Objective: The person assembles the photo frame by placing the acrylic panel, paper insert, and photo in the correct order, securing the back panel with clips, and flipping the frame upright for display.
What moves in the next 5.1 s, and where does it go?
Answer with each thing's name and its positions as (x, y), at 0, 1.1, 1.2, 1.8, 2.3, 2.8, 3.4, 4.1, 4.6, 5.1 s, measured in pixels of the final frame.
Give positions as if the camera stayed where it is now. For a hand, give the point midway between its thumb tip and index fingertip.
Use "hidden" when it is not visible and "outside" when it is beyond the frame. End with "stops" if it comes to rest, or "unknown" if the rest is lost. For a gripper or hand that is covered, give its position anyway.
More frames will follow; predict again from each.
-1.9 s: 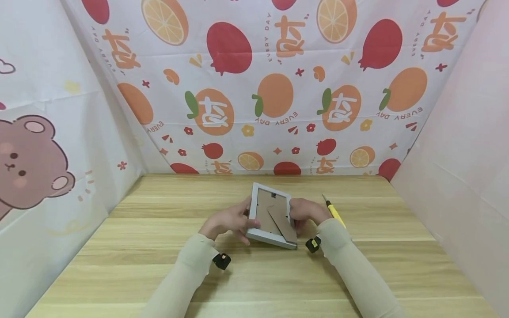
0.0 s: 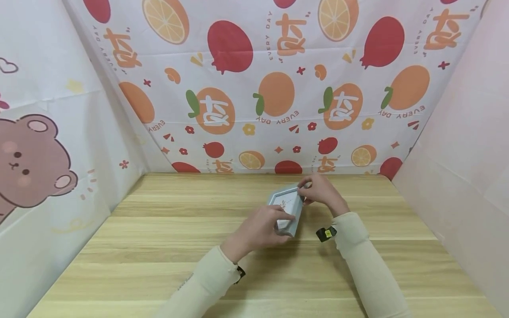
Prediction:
gray photo frame: (287, 210) (277, 215) (276, 215) (272, 211) (270, 215) (269, 217) stops
left hand: (279, 229) (242, 205) (244, 210) (240, 215) (237, 220) stops
right hand: (285, 190) (284, 193) (283, 194) (274, 201) (272, 209) (271, 213) (273, 214) stops

